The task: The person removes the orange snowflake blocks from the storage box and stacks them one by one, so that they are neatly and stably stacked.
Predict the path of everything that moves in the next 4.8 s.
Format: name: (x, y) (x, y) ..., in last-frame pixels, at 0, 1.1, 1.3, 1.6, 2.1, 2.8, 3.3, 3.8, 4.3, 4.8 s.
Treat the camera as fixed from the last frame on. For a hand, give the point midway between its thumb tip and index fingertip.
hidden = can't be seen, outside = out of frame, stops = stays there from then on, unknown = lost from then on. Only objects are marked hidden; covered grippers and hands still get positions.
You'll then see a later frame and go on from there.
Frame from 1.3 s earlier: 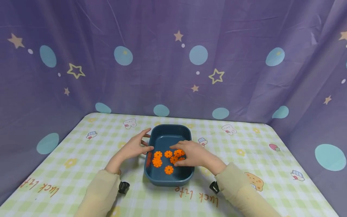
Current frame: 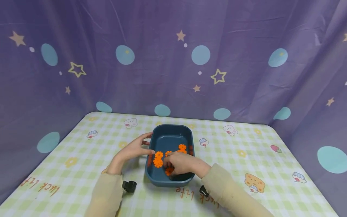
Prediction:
orange snowflake block: (169, 172) (169, 171) (169, 170) (169, 168) (174, 160) (183, 150) (191, 145) (200, 142) (206, 144) (211, 150)
right hand: (163, 173) (163, 173) (164, 172) (164, 170) (167, 164) (176, 153) (184, 146) (193, 144) (200, 146) (203, 151)

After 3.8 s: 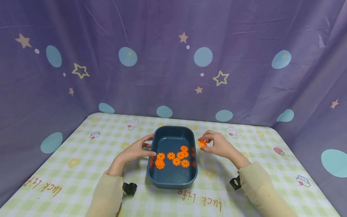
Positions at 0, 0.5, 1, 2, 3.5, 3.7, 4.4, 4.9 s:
orange snowflake block: (202, 143) (208, 146) (213, 152) (214, 155) stops
right hand: (195, 145) (202, 148) (205, 153) (208, 157) (194, 146) (189, 145) (170, 150) (160, 157)

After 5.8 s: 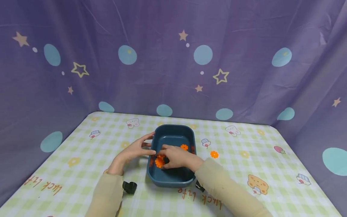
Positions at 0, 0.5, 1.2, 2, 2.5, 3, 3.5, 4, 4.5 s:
orange snowflake block: (159, 161) (161, 162) (161, 161) (175, 153) (182, 150) (188, 147) (195, 144) (202, 145) (208, 147)
right hand: (155, 163) (156, 166) (156, 164) (169, 155) (175, 152) (182, 149) (188, 146) (196, 147) (202, 149)

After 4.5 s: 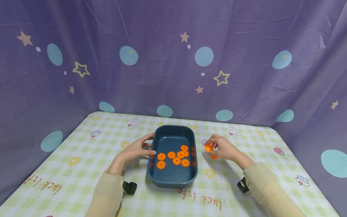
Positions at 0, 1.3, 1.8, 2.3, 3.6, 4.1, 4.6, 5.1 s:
orange snowflake block: (209, 148) (214, 153) stops
right hand: (203, 149) (207, 156) (208, 156) (208, 157) (206, 151) (197, 147) (190, 144) (181, 147)

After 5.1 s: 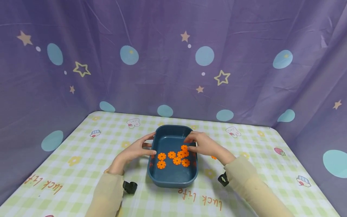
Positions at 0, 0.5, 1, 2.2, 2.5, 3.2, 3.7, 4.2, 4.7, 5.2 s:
orange snowflake block: (177, 161) (177, 161) (177, 161) (177, 162) (177, 161) (181, 154) (186, 149) (194, 145) (204, 145) (211, 148)
right hand: (181, 147) (173, 153) (171, 160) (171, 163) (172, 162) (174, 157) (180, 151) (187, 147) (198, 146) (205, 150)

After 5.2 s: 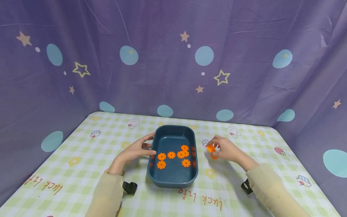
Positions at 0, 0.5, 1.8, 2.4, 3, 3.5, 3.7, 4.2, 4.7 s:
orange snowflake block: (211, 148) (214, 152) (215, 154) stops
right hand: (205, 150) (207, 154) (208, 155) (199, 148) (188, 145) (179, 154) (178, 160) (180, 165) (180, 165)

